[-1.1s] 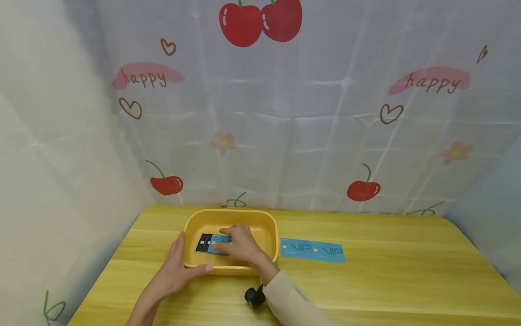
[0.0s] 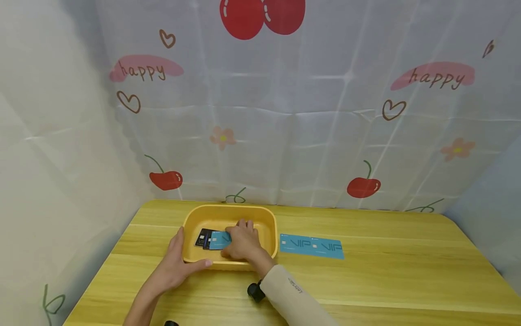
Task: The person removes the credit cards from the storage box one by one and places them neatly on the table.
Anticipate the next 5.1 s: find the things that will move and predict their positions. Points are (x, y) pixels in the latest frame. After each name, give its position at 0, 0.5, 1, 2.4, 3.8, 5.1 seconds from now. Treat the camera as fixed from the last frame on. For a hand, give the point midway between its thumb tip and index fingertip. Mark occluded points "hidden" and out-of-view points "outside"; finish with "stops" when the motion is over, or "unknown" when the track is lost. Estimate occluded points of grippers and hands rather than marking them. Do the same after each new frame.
light blue VIP card: (225, 241) (224, 239) (226, 238) (231, 232) (270, 240) (307, 249)
right hand: (225, 242) (225, 240) (225, 238) (231, 233) (267, 241) (305, 250)

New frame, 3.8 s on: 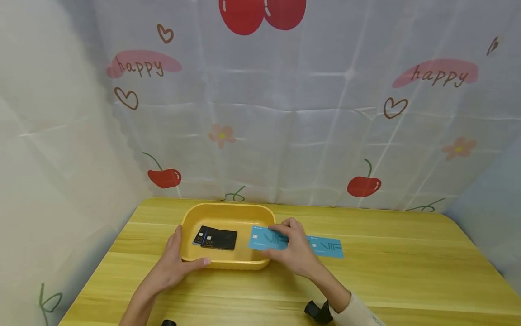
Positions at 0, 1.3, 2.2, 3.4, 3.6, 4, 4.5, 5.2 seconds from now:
light blue VIP card: (269, 239) (306, 248) (332, 252) (354, 253) (356, 251) stops
right hand: (266, 240) (305, 249) (330, 253) (352, 253) (353, 252) (357, 252) stops

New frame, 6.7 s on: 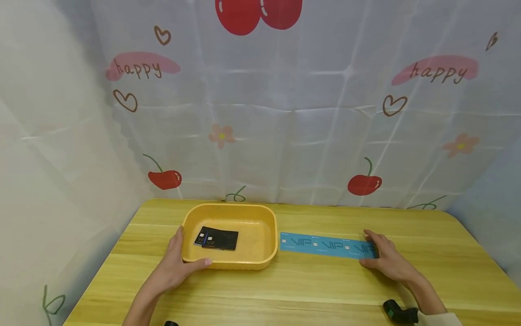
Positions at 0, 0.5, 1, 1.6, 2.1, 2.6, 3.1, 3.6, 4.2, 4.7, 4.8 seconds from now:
right hand: (362, 246) (363, 244) (358, 241) (332, 226) (315, 230) (299, 232) (285, 231) (262, 232) (249, 234) (233, 232) (231, 232)

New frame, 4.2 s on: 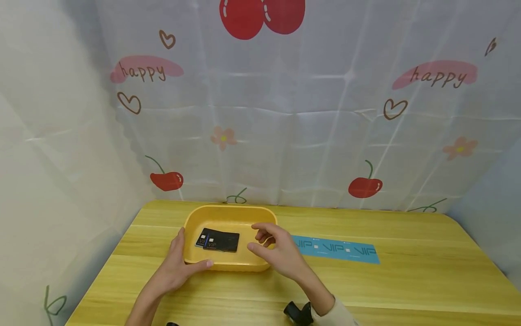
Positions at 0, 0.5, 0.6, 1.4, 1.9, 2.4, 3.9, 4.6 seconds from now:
right hand: (251, 236) (235, 234) (232, 234) (216, 233) (207, 234) (211, 236) (218, 239) (215, 235)

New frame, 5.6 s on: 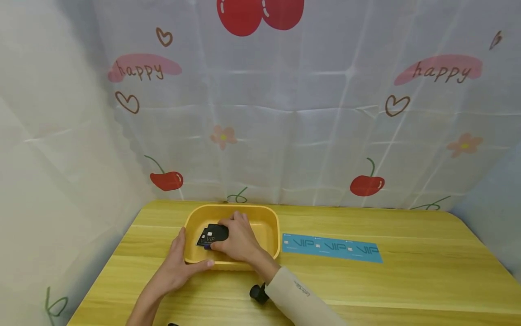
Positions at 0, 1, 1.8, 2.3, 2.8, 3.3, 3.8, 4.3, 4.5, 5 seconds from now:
black VIP card: (221, 235) (235, 243) (254, 250) (265, 251) (276, 256) (286, 260) (291, 263) (296, 266) (297, 266) (297, 271)
right hand: (216, 234) (230, 244) (248, 251) (258, 253) (268, 257) (277, 260) (284, 264) (288, 265) (288, 267) (290, 271)

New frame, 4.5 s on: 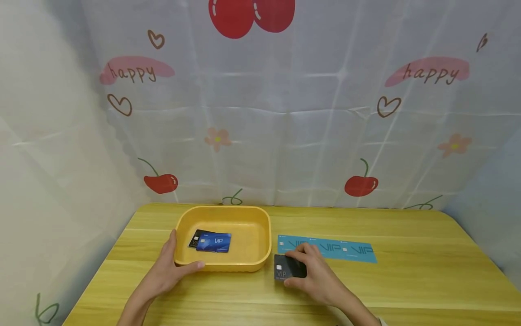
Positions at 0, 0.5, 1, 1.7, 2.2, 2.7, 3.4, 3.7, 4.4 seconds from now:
right hand: (283, 268) (285, 272) (287, 272) (291, 272) (292, 268) (291, 267) (287, 252) (289, 246) (273, 242)

